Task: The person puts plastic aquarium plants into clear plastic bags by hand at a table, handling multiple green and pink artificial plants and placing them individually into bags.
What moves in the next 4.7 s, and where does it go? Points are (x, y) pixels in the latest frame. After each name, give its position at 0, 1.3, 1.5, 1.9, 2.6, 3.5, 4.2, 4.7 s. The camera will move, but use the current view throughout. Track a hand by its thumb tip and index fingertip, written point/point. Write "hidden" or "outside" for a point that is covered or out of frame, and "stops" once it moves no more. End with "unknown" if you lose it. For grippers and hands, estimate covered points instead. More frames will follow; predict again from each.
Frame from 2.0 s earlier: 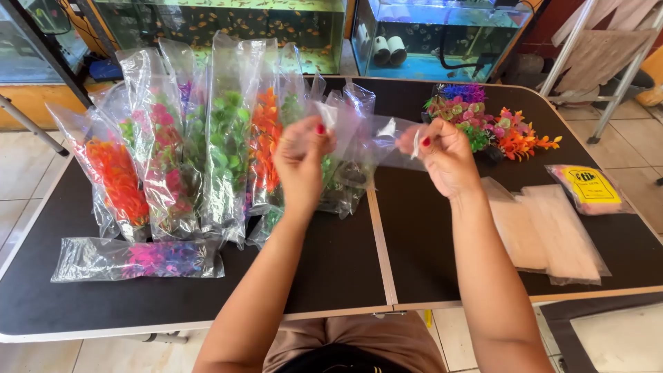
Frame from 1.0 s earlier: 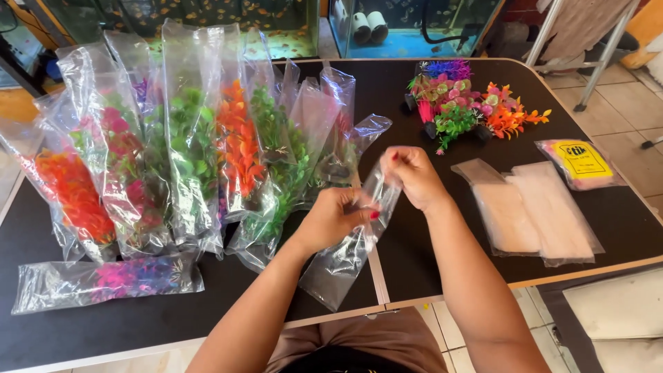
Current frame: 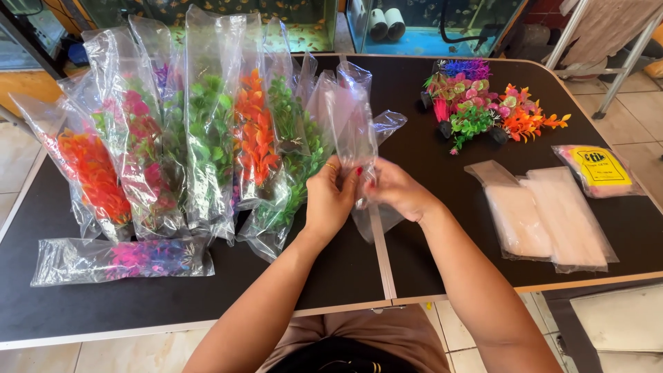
clear plastic bag: (363, 171) (358, 216) (356, 223) (357, 221) (355, 218) (358, 216) (357, 215) (365, 219)
green plastic plant: (472, 122) (472, 122) (472, 122) (472, 122) (472, 122) (470, 126) (512, 99) (434, 120)
pink round-leaf plastic plant: (461, 90) (461, 90) (461, 90) (455, 87) (475, 56) (394, 104) stops
left hand: (357, 170)/(352, 177) (359, 165)/(363, 165) (365, 176)/(367, 173) (367, 179)/(369, 177) (360, 173)/(362, 174) (364, 173)/(365, 171) (359, 171)/(361, 172) (378, 182)/(376, 176)
right hand: (357, 188)/(351, 163) (407, 112)/(401, 114) (420, 104)/(425, 79) (414, 110)/(437, 97) (512, 90)/(519, 79) (464, 131)/(486, 119) (526, 116)/(534, 98) (450, 128)/(451, 112)

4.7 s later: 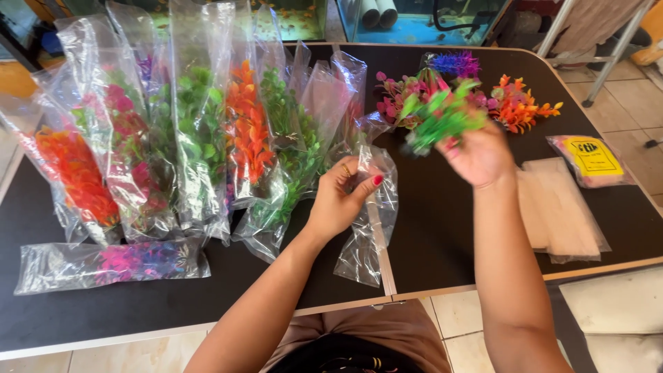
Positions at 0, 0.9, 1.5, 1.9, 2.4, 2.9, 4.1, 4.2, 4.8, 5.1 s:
clear plastic bag: (370, 220) (368, 214) (362, 212) (358, 217) (354, 222) (349, 223) (352, 227) (356, 227) (368, 232) (381, 233)
green plastic plant: (443, 116) (407, 132) (439, 116) (446, 120) (444, 131) (422, 129) (382, 140) (379, 132) (370, 134) (370, 140)
left hand: (383, 180)/(381, 174) (373, 171)/(360, 170) (373, 168)/(357, 161) (376, 173)/(369, 161) (378, 183)/(368, 167) (379, 179)/(369, 165) (366, 166)/(361, 148) (361, 164)/(356, 154) (356, 157)/(352, 164) (358, 157)/(354, 167)
right hand: (456, 123)/(457, 106) (376, 154)/(379, 139) (408, 132)/(410, 123) (413, 132)/(415, 114) (401, 146)/(420, 124) (386, 150)/(401, 136) (364, 170)/(382, 133) (358, 172)/(383, 125) (369, 164)/(376, 163) (372, 164)/(381, 166)

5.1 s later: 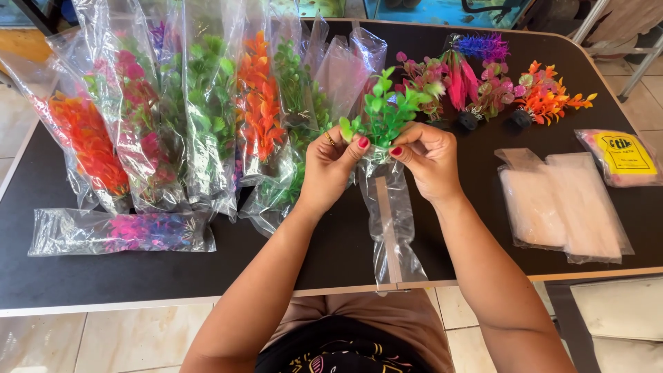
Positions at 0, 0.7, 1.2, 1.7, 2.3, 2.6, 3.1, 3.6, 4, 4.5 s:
clear plastic bag: (390, 218) (378, 222) (390, 215) (379, 230) (400, 217) (384, 217) (400, 222) (370, 211) (373, 217) (358, 212)
green plastic plant: (384, 118) (380, 123) (381, 130) (379, 141) (385, 126) (384, 128) (388, 140) (380, 129) (379, 144) (383, 158)
left hand: (371, 137)/(366, 147) (358, 137)/(356, 144) (361, 137)/(358, 144) (360, 137)/(359, 148) (377, 148)/(370, 147) (365, 141)/(361, 144) (379, 163)/(370, 151) (366, 140)/(366, 128) (364, 140)/(372, 151) (379, 157)/(364, 136)
right hand: (385, 146)/(394, 148) (385, 140)/(389, 146) (393, 138)/(398, 146) (391, 143)/(394, 153) (404, 127)/(404, 134) (405, 131)/(405, 141) (409, 137)/(402, 139) (398, 143)/(394, 133) (391, 144)/(386, 133) (411, 140)/(394, 159)

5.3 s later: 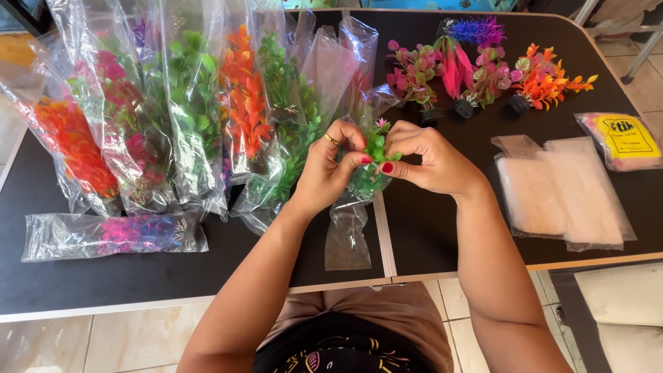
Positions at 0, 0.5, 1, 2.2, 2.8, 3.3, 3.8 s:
clear plastic bag: (352, 207) (388, 199) (382, 207) (356, 195) (375, 207) stops
green plastic plant: (373, 161) (373, 133) (374, 135) (384, 130) (379, 135) (381, 139) (381, 144)
left hand: (373, 155)/(363, 147) (361, 139)/(374, 132) (371, 149)/(361, 147) (369, 155)/(359, 149) (364, 149)/(357, 151) stops
right hand: (375, 171)/(388, 177) (382, 143)/(391, 103) (386, 133)/(386, 123) (401, 136)/(413, 121) (395, 138)/(410, 119) (401, 139)/(419, 114) (401, 141)/(420, 113)

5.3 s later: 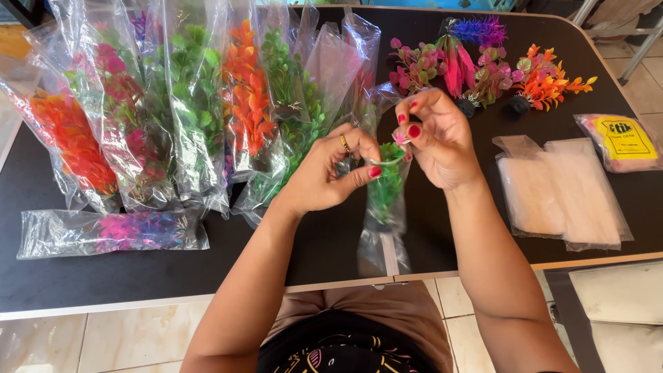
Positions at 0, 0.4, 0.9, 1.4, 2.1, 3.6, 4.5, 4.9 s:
clear plastic bag: (384, 210) (349, 215) (362, 204) (380, 175) (393, 171) (392, 154) (398, 163) (392, 167)
green plastic plant: (386, 181) (363, 194) (366, 195) (390, 164) (397, 169) (385, 165) (391, 178) (378, 182)
left hand: (384, 171)/(377, 163) (381, 164)/(375, 161) (377, 151)/(373, 125) (396, 188)/(382, 183) (383, 194)/(366, 203) (390, 192)/(382, 165) (393, 215)/(385, 197) (367, 218)/(367, 198)
right hand: (410, 128)/(418, 107) (393, 166)/(381, 162) (377, 164)/(384, 136) (419, 117)/(420, 96) (443, 101)/(456, 65) (390, 125)/(385, 127) (442, 96)/(429, 103) (459, 87)/(459, 89)

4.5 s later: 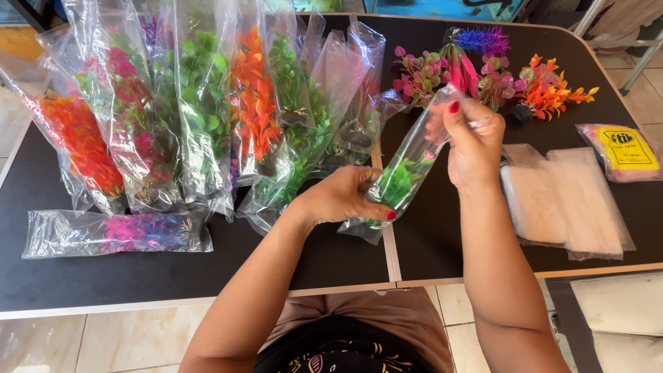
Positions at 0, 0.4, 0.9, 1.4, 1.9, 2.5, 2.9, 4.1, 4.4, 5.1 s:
clear plastic bag: (406, 168) (400, 171) (396, 179) (392, 178) (399, 162) (400, 89) (351, 55) (298, 50) (305, 52) (305, 52)
green plastic plant: (399, 182) (385, 186) (383, 191) (373, 194) (384, 177) (389, 118) (350, 79) (300, 65) (310, 72) (310, 72)
left hand: (400, 219)/(393, 201) (375, 221)/(374, 202) (367, 218)/(366, 199) (359, 220)/(349, 207) (373, 203)/(355, 192) (378, 165)/(362, 169) (338, 115)/(321, 101) (304, 115)/(286, 95) (308, 115)/(294, 100) (371, 150)/(371, 143)
right hand: (451, 102)/(437, 110) (468, 94)/(467, 96) (434, 118)/(435, 124) (495, 85)/(494, 99) (450, 101)/(445, 105) (464, 95)/(454, 91) (353, 105)/(365, 78) (299, 85)/(316, 55) (336, 106)/(347, 73) (566, 195)/(576, 198)

